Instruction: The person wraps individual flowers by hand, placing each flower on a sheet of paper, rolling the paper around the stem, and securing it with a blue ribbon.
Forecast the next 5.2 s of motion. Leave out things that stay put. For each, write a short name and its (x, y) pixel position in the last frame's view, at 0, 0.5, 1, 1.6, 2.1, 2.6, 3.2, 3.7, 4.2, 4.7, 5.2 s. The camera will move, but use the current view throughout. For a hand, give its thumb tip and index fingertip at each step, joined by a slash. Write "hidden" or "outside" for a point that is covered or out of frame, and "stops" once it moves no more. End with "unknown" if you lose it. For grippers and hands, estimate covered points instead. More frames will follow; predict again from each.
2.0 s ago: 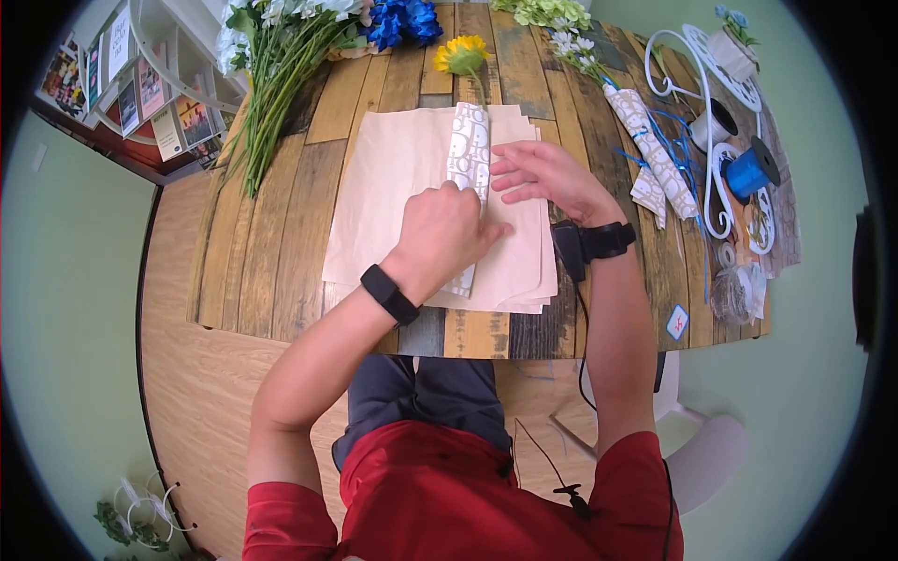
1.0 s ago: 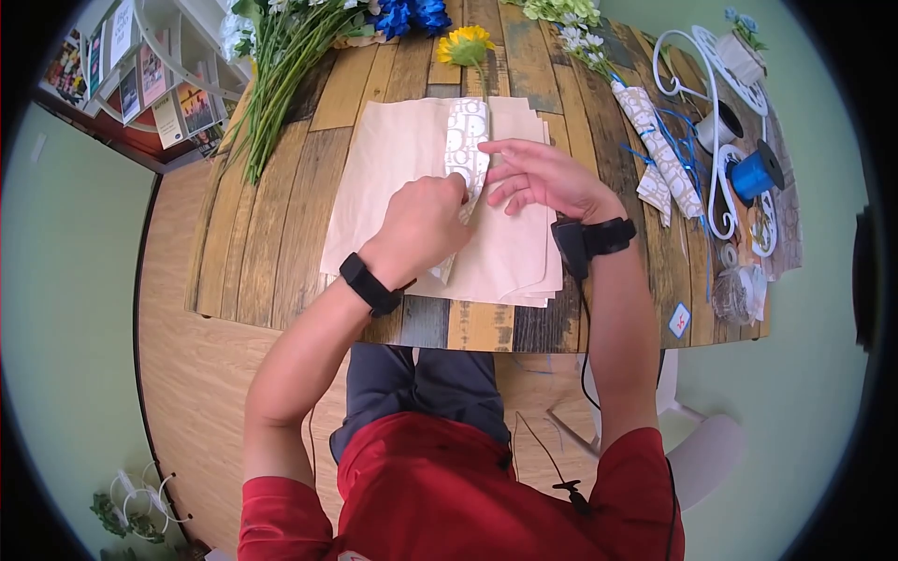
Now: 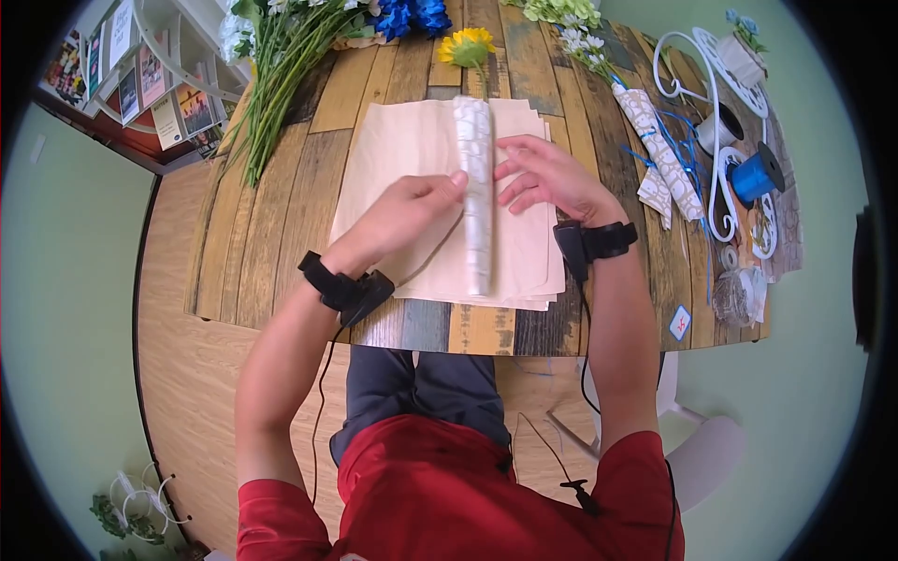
yellow sunflower: (466, 49) (465, 50) (466, 44) (453, 40) (435, 41) (420, 44) (508, 64) (505, 60) (526, 62) (530, 62) (560, 78)
white and tan patterned wrapping paper sheet: (470, 194) (449, 193) (456, 195) (463, 187) (449, 182) (447, 178) (467, 184) (461, 183) (433, 170) (422, 164) (426, 159)
left hand: (461, 185)/(459, 198) (443, 231)/(432, 230) (419, 213)/(411, 217) (436, 217)/(434, 203) (421, 234)/(436, 206) (417, 237)/(440, 202) (408, 224)/(448, 206) (410, 222)/(436, 207) (390, 201)/(403, 199) (387, 177)/(372, 191) (386, 202)/(374, 188)
right hand: (509, 155)/(492, 156) (521, 153)/(513, 163) (531, 151)/(524, 160) (547, 139)/(543, 116) (532, 195)/(506, 156) (532, 171)/(522, 156) (554, 198)/(539, 186) (537, 169)/(534, 164) (469, 125)/(483, 128) (465, 117)/(481, 114) (505, 142)/(514, 122)

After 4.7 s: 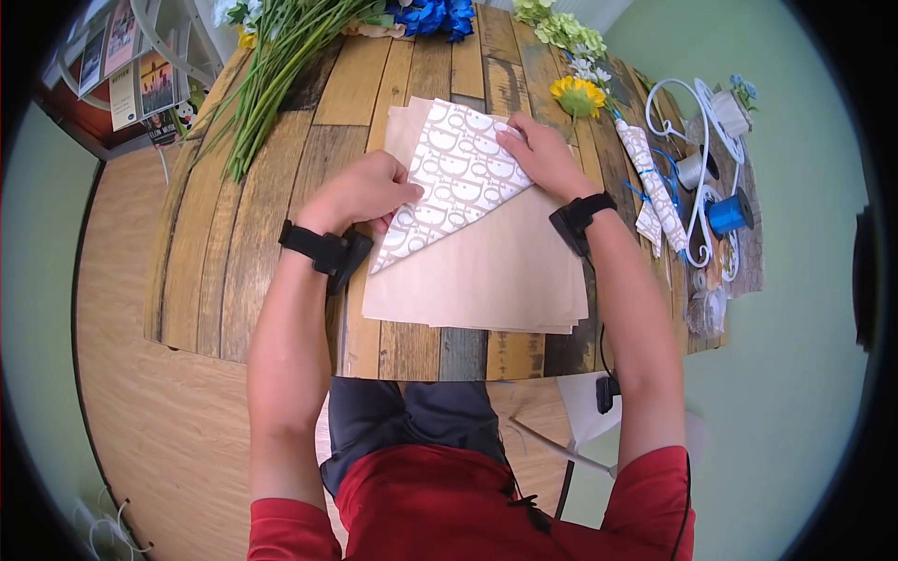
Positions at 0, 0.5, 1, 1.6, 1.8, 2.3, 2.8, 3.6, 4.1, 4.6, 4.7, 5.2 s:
yellow sunflower: (577, 97) (606, 120) (599, 112) (593, 109) (593, 108) (591, 107) (605, 106) (611, 108) (612, 106) (611, 105) (607, 103) (598, 101)
white and tan patterned wrapping paper sheet: (456, 180) (463, 176) (469, 170) (462, 173) (461, 173) (460, 174) (464, 172) (468, 169) (526, 207) (538, 232) (535, 234) (528, 234)
left hand: (423, 191)/(403, 205) (427, 220)/(404, 201) (431, 203)/(422, 191) (421, 200)/(399, 192) (421, 202)/(390, 197) (420, 207)/(381, 203) (418, 186)/(384, 176) (424, 181)/(417, 179) (474, 256)/(479, 241) (462, 280)/(495, 256) (462, 278)/(496, 257) (457, 252)/(486, 210)
right hand: (502, 137)/(512, 135) (539, 169)/(544, 149) (541, 164)/(553, 158) (529, 158)/(543, 151) (529, 156)/(544, 147) (520, 210)/(511, 195) (533, 210)/(521, 199) (535, 211)/(521, 200) (546, 214)/(538, 198) (573, 197)/(555, 199) (598, 170)/(575, 178) (570, 178)/(575, 189)

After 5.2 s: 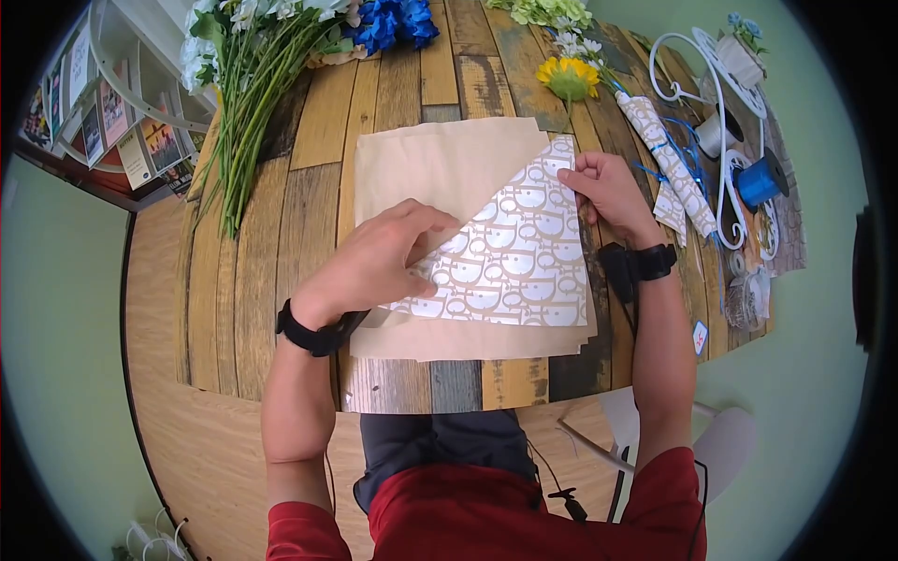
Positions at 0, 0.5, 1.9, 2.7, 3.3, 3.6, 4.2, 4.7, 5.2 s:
yellow sunflower: (568, 79) (566, 76) (557, 67) (568, 56) (562, 54) (565, 60) (542, 55) (602, 88) (602, 88)
white and tan patterned wrapping paper sheet: (514, 250) (515, 242) (477, 223) (470, 196) (461, 190) (449, 188) (438, 187) (429, 181) (431, 182)
left hand: (430, 285)/(456, 235) (439, 311)/(460, 220) (474, 290)/(457, 282) (503, 268)/(500, 245) (496, 259)/(475, 257) (457, 242)/(436, 256) (439, 236)/(422, 246) (411, 215)/(403, 220) (398, 217)/(380, 208)
right hand: (561, 174)/(570, 186) (591, 137)/(565, 164) (557, 179)/(565, 179) (572, 218)/(534, 173) (545, 196)/(527, 174) (543, 208)/(535, 193) (534, 201)/(521, 179) (519, 184)/(523, 176) (516, 181)/(522, 175)

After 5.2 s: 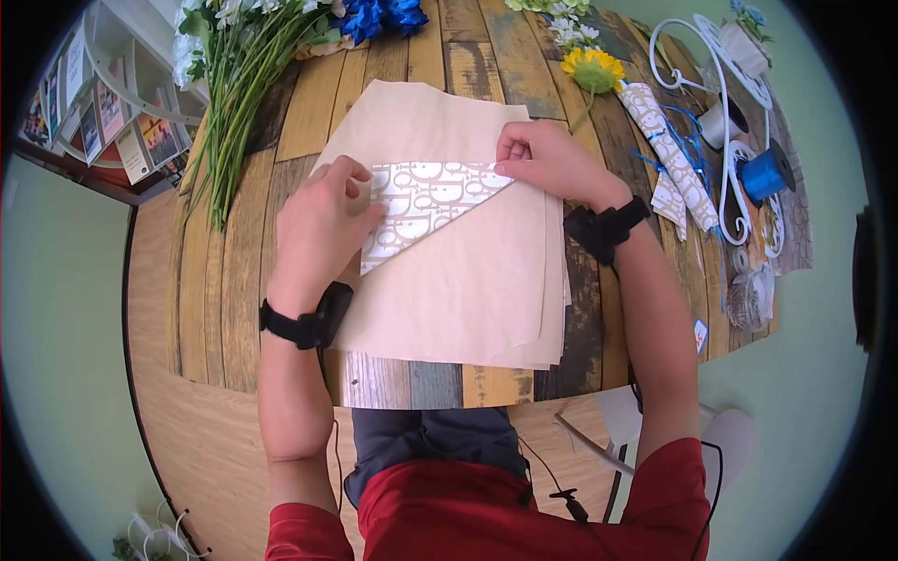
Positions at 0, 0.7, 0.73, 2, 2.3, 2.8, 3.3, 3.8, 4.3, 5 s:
yellow sunflower: (592, 70) (602, 73) (604, 72) (514, 22) (563, 41) (564, 13) (655, 54) (611, 47) (617, 56) (605, 58)
white and tan patterned wrapping paper sheet: (411, 171) (410, 166) (411, 165) (458, 184) (460, 195) (464, 202) (436, 186) (435, 188) (461, 196) (486, 170)
left hand: (377, 208)/(359, 198) (411, 235)/(405, 220) (410, 235)/(403, 223) (473, 269)/(465, 271) (468, 300)/(448, 280) (463, 267)/(447, 253) (389, 294)/(395, 273) (463, 288)/(470, 259) (459, 303)/(479, 278) (449, 205)/(452, 177)
right hand: (502, 169)/(509, 163) (507, 170)/(509, 160) (507, 171)/(509, 160) (532, 99)/(514, 103) (546, 97)/(527, 95) (554, 86)/(529, 80) (561, 104)/(537, 97) (545, 103)/(512, 109) (545, 99)/(516, 107) (549, 113)/(516, 118)

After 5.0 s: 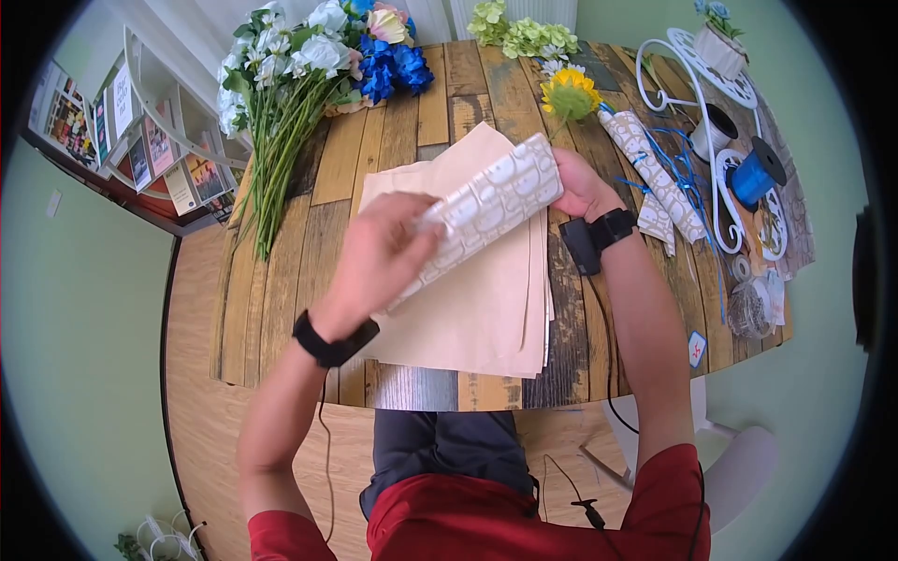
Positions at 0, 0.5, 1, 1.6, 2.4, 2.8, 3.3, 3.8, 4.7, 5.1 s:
yellow sunflower: (570, 95) (569, 96) (552, 65) (568, 72) (548, 82) (558, 83) (555, 88) (562, 94) (623, 124) (596, 125)
white and tan patterned wrapping paper sheet: (470, 208) (447, 207) (445, 215) (450, 188) (458, 203) (443, 204) (448, 199) (446, 184) (443, 223) (448, 223)
left hand: (434, 236)/(437, 215) (410, 201)/(411, 190) (410, 217)/(412, 200) (420, 190)/(419, 177) (426, 194)/(427, 188) (408, 190)/(411, 189) (404, 181)/(397, 180) (448, 225)/(449, 203) (410, 178)/(404, 177) (401, 194)/(397, 185)
right hand: (527, 154)/(500, 161) (532, 152)/(503, 159) (529, 139)/(532, 159) (536, 136)/(506, 130) (531, 145)/(505, 153) (526, 154)/(501, 169) (528, 147)/(507, 164) (526, 135)/(501, 151) (529, 104)/(495, 116) (509, 117)/(487, 143)

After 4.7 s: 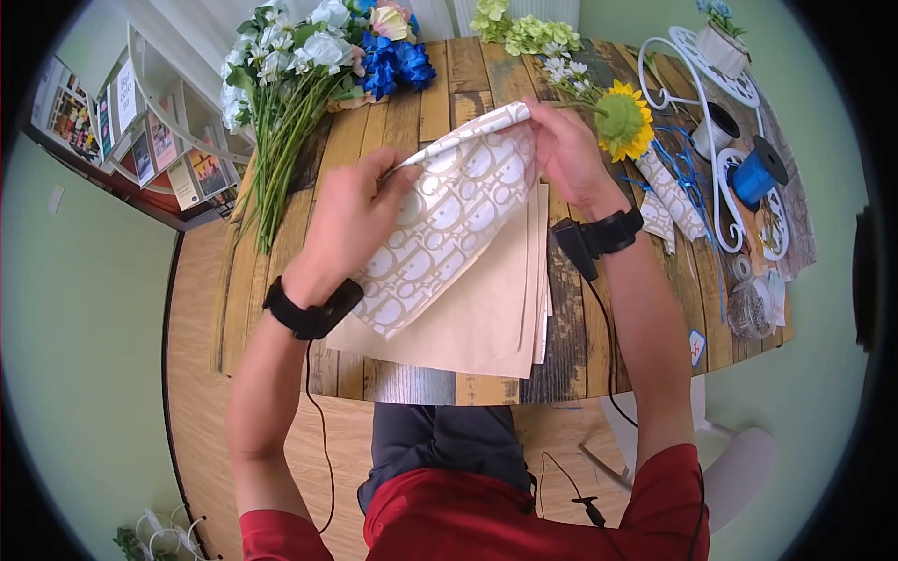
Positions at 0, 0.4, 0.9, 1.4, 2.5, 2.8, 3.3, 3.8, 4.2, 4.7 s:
yellow sunflower: (622, 121) (595, 121) (587, 111) (576, 76) (591, 58) (591, 52) (602, 46) outside (566, 67) (594, 83)
white and tan patterned wrapping paper sheet: (442, 217) (447, 217) (446, 216) (456, 202) (438, 220) (447, 234) (450, 214) (449, 207) (457, 213) (471, 204)
left hand: (409, 173)/(404, 171) (401, 188)/(398, 179) (373, 223)/(369, 226) (363, 236)/(362, 222) (347, 242)/(344, 240) (372, 267)/(368, 261) (428, 216)/(436, 226) (421, 192)/(437, 202) (421, 212)/(419, 185) (427, 229)/(438, 231)
right hand: (528, 100)/(495, 112) (509, 113)/(487, 139) (514, 123)/(501, 142) (518, 126)/(506, 136) (503, 134)/(500, 123) (504, 136)/(503, 117) (523, 122)/(505, 113) (508, 119)/(456, 118) (481, 128)/(450, 135) (501, 115)/(484, 112)

